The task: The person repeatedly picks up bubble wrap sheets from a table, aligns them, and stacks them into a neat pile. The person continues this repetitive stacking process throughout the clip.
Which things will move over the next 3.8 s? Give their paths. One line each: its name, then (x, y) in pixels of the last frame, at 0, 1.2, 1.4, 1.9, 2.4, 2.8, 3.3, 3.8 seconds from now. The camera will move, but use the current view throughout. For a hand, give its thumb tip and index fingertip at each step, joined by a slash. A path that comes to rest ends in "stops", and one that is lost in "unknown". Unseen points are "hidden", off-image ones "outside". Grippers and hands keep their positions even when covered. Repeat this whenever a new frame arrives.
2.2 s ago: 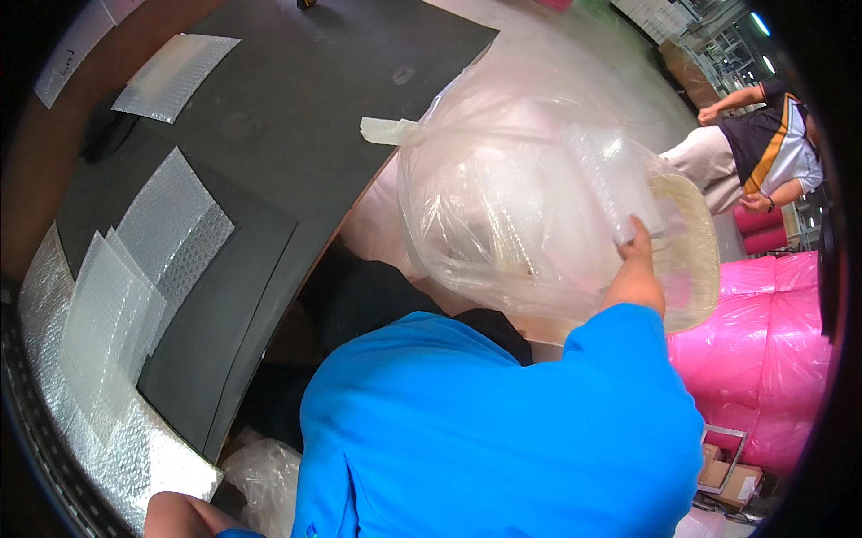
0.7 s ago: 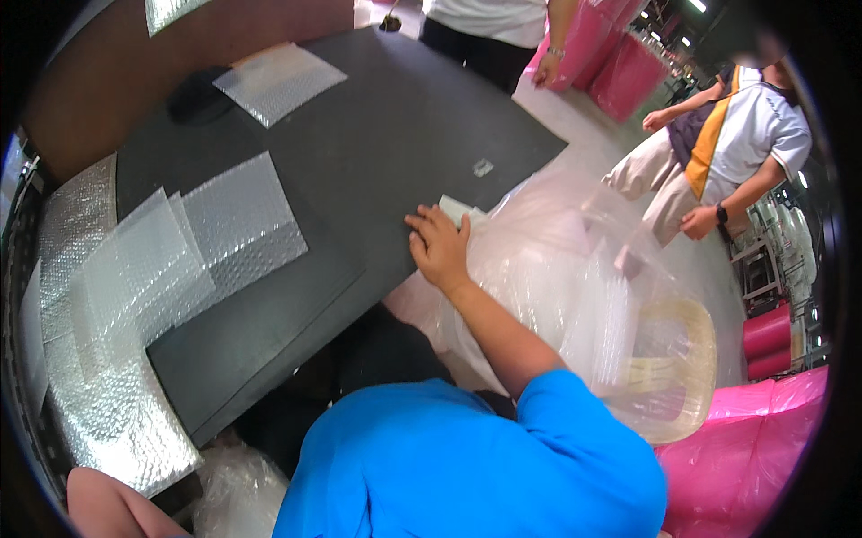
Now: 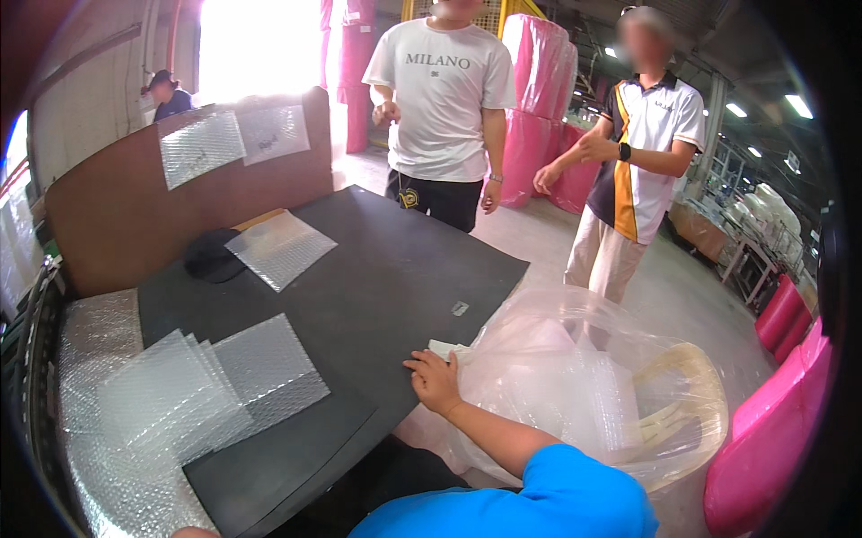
stack of bubble wrap sheets: (171, 397) (171, 397) (171, 397) (171, 397) (171, 397) (171, 397) (203, 362) (252, 378)
single bubble wrap sheet: (267, 371) (267, 371) (267, 371) (267, 371) (267, 371) (267, 371) (272, 358) (382, 324)
right hand: (415, 375)/(408, 364) (426, 369)/(420, 359) (428, 370)/(422, 359) (430, 370)/(425, 358) (434, 366)/(429, 357) (346, 330)/(350, 320) (267, 327)/(284, 318) (435, 312)/(438, 274)

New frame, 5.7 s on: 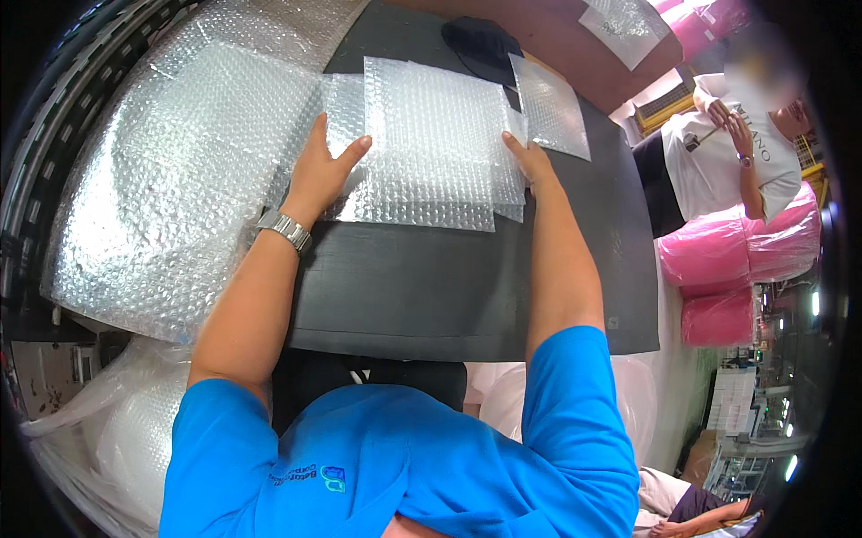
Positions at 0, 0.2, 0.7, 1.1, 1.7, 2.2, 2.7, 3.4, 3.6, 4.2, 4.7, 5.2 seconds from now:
stack of bubble wrap sheets: (424, 145) (407, 145) (446, 185) (493, 197) (525, 246) (610, 308) (578, 282) (536, 191) (543, 150) (490, 75) (462, 64) (469, 71)
left hand: (366, 143)/(315, 119) (361, 140)/(305, 121) (375, 159)/(370, 167) (394, 193)/(381, 140) (412, 248)/(397, 192) (466, 314)/(439, 154) (477, 250)/(451, 191) (452, 207)/(425, 164) (456, 175)/(423, 136) (404, 90)/(392, 73) (359, 82)/(386, 82) (360, 90)/(389, 92)
right hand: (499, 136)/(520, 142) (472, 141)/(491, 140) (493, 191)/(498, 187) (528, 219)/(538, 185) (541, 274)/(559, 222) (603, 291)/(652, 206) (607, 269)/(682, 205) (516, 244)/(545, 221) (498, 253)/(523, 225) (487, 260)/(505, 231) stops

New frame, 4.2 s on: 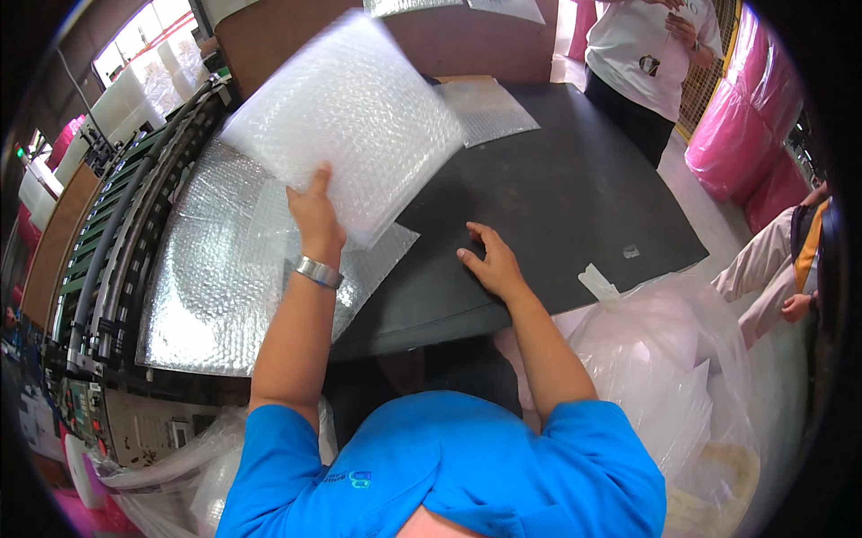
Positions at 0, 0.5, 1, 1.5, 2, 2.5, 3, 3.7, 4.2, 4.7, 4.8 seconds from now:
stack of bubble wrap sheets: (345, 128) (337, 130) (344, 132) (344, 128) (366, 126) (393, 169) (399, 184) (400, 186) (444, 196) (710, 377) (683, 422)
left hand: (322, 164)/(318, 158) (302, 173)/(323, 164) (306, 177)/(328, 170) (313, 184)/(336, 172) (326, 183)/(355, 170) (339, 203)/(372, 195) (341, 209)/(372, 205) (345, 209)/(375, 205) (411, 251)/(417, 236) (434, 284)/(434, 266) (434, 283)/(435, 266)
right hand: (463, 252)/(472, 224) (464, 252)/(472, 227) (465, 252)/(471, 229) (465, 251)/(471, 229) (473, 234)/(473, 220) (479, 170)/(480, 145) (465, 188)/(471, 195) (497, 160)/(495, 159) (498, 226)/(507, 199) (713, 425)/(707, 427) (698, 447)/(691, 452)

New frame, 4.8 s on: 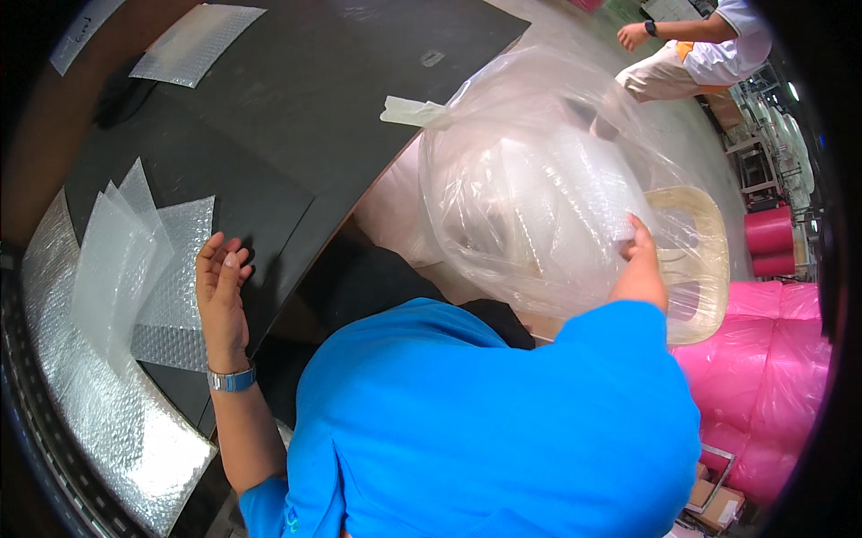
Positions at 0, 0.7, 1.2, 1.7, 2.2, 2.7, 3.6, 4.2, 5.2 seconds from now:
stack of bubble wrap sheets: (135, 269) (135, 269) (135, 269) (150, 250) (149, 253) (149, 255) (155, 246) stops
left hand: (227, 257)/(221, 236) (148, 326)/(138, 301) (89, 359)/(78, 356) (131, 269)/(113, 267) (135, 274)/(116, 271) (124, 272)/(103, 265) unknown
right hand: (630, 201)/(624, 207) (512, 69)/(518, 51) (185, 182)/(193, 154) (242, 229)/(232, 189) (241, 236)/(226, 187) (241, 223)/(236, 195) (234, 202)/(235, 170) (232, 210)/(235, 172) (238, 214)/(233, 172)

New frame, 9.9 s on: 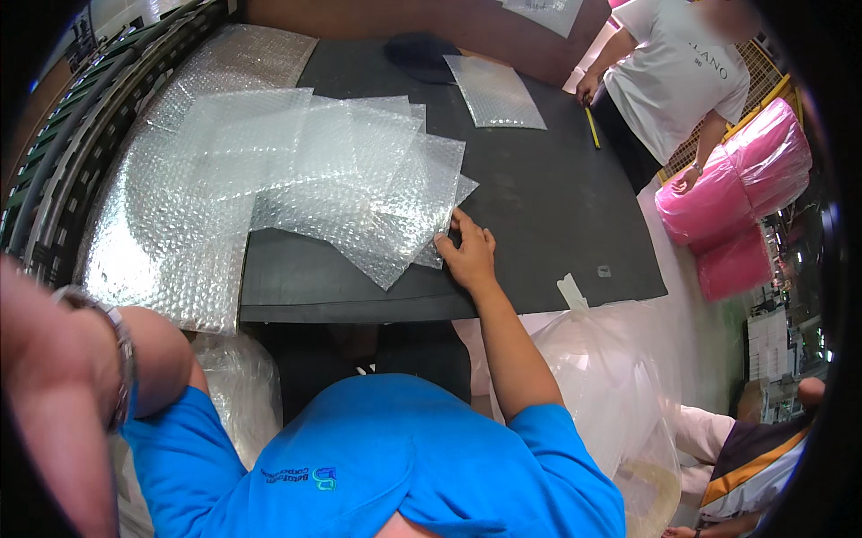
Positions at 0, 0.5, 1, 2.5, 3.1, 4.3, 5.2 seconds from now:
stack of bubble wrap sheets: (357, 175) (357, 175) (357, 175) (374, 160) (430, 186) (408, 226) (416, 288)
right hand: (437, 239)/(453, 211) (436, 239)/(452, 209) (430, 247)/(448, 217) (476, 159)/(455, 160) (487, 215)/(497, 188) (475, 225)/(512, 191) (450, 341)/(475, 310)

